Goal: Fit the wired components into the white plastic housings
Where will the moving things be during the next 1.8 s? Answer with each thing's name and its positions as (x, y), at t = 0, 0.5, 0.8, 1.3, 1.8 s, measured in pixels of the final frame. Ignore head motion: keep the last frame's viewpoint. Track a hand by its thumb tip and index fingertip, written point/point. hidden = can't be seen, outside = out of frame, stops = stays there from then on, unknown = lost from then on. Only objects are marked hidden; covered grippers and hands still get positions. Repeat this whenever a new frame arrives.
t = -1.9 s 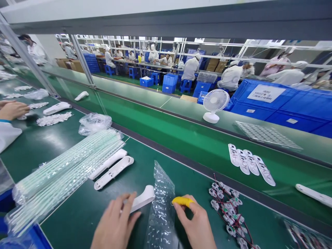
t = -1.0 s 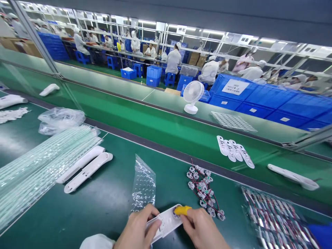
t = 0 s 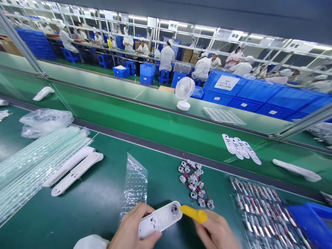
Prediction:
yellow hand tool: (194, 214) (244, 228) (263, 199) (301, 204) (207, 188)
white plastic housing: (160, 219) (171, 215) (188, 210) (190, 213) (190, 213)
left hand: (153, 229)/(156, 218) (161, 219)/(160, 207) (166, 210)/(168, 196) (179, 184)/(184, 177) (180, 177)/(179, 177)
right hand: (195, 215)/(195, 229) (245, 228)/(240, 233) (252, 205)/(253, 209) (265, 199)/(267, 206) (197, 198)/(193, 209)

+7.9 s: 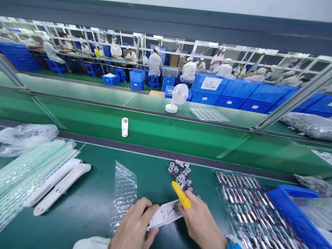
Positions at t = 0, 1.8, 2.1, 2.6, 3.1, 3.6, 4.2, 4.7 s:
yellow hand tool: (181, 195) (232, 210) (237, 208) (171, 134) (149, 149) (133, 188) (159, 176) (175, 172)
white plastic housing: (165, 214) (219, 142) stops
white plastic housing: (124, 127) (124, 127) (124, 127) (159, 133) (140, 155) (132, 166) (132, 166) (133, 152)
clear plastic sheet of small pads: (124, 197) (124, 197) (124, 197) (124, 197) (117, 198) (118, 201) (129, 196) (129, 196)
right hand: (185, 205)/(179, 211) (231, 219)/(225, 206) (233, 217)/(231, 211) (165, 143)/(169, 138) (148, 162)/(149, 155) (131, 192)/(127, 197) (151, 177)/(150, 183) (169, 173)/(170, 180)

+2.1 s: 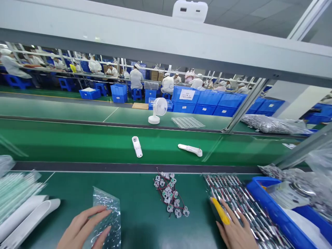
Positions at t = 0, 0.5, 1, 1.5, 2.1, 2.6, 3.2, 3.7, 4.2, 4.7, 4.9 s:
yellow hand tool: (220, 211) (155, 147) (133, 166) (115, 218) (143, 196) (159, 187) (142, 190) (141, 200) (155, 186) (229, 184) (225, 179)
white plastic housing: (137, 147) (141, 148) (123, 175) (113, 191) (113, 191) (114, 174) (120, 204) (119, 210) (121, 209) (121, 184) (122, 183)
clear plastic sheet of small pads: (108, 220) (108, 220) (91, 236) (93, 241) (108, 229) stops
right hand: (218, 221)/(216, 216) (149, 157)/(153, 151) (132, 181)/(133, 174) (112, 223)/(107, 231) (134, 199)/(134, 207) (153, 189)/(154, 198) (141, 194)/(142, 200) (144, 200)/(143, 209) (155, 188)/(159, 203) (224, 190)/(223, 192) (219, 186)/(221, 190)

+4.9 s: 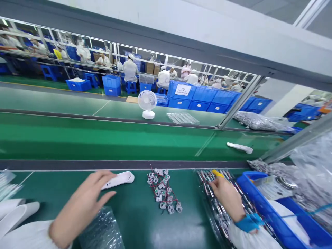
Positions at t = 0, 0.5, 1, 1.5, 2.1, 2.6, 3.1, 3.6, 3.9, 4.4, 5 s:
yellow hand tool: (218, 174) (233, 190) (236, 200) (193, 190) (163, 201) (162, 197) (184, 182) (157, 185) (160, 169) (138, 169) (140, 176)
white plastic housing: (115, 181) (115, 181) (115, 181) (115, 181) (115, 181) (115, 181) (115, 181) (115, 181) (114, 182) (123, 189) (121, 192)
small wired component: hidden hidden (170, 182) (159, 197) (150, 206) (155, 212) (147, 210) (148, 214) (146, 189) (139, 185) (136, 188)
thin red and black wire lead: hidden hidden hidden (194, 214) (153, 222) (159, 220) (157, 228) (156, 236) hidden hidden hidden
left hand: (117, 191)/(120, 177) (167, 197)/(172, 201) (170, 187)/(174, 190) (164, 188)/(163, 189) (149, 201)/(152, 199) (153, 210)/(155, 206) (142, 206)/(143, 194) (131, 196)/(134, 182) (102, 188)/(111, 175) (114, 195)/(122, 184) (113, 199)/(121, 188)
right hand: (212, 181)/(214, 184) (223, 200)/(222, 204) (225, 210)/(225, 214) (188, 195)/(185, 204) (155, 221)/(156, 242) (155, 215)/(152, 224) (160, 204)/(161, 197) (146, 205)/(147, 209) (147, 185)/(150, 187) (141, 180)/(139, 184) (141, 182)/(137, 187)

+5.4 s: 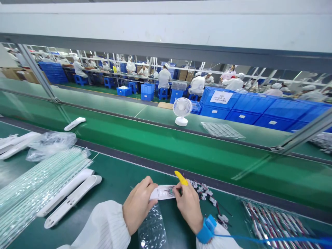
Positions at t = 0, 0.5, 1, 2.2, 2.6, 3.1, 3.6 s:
yellow hand tool: (181, 178) (177, 175) (199, 147) (262, 194) (261, 189) (205, 191) (213, 193)
white plastic housing: (163, 192) (162, 192) (187, 157) (238, 168) stops
small wired component: hidden hidden hidden (182, 193) (193, 195) (186, 202) (188, 213)
thin red and black wire lead: hidden hidden hidden hidden (245, 220) (202, 235) (201, 232)
left hand: (152, 198)/(159, 191) (151, 198)/(157, 189) (160, 199)/(165, 194) (190, 196)/(188, 190) (199, 194)/(192, 189) (190, 201)/(187, 197) (188, 204)/(190, 205)
right hand: (177, 187)/(174, 191) (178, 199)/(172, 183) (195, 158)/(195, 154) (253, 204)/(252, 204) (246, 198)/(245, 198) (189, 204)/(192, 203) (189, 210)/(192, 191)

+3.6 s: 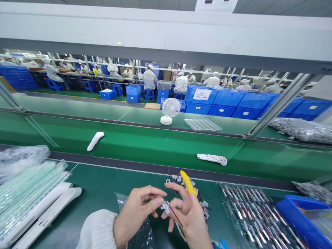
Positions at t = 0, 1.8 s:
small wired component: (166, 207) (167, 221)
thin red and black wire lead: (177, 221) (172, 234)
left hand: (165, 198)/(169, 198) (164, 221)/(167, 221)

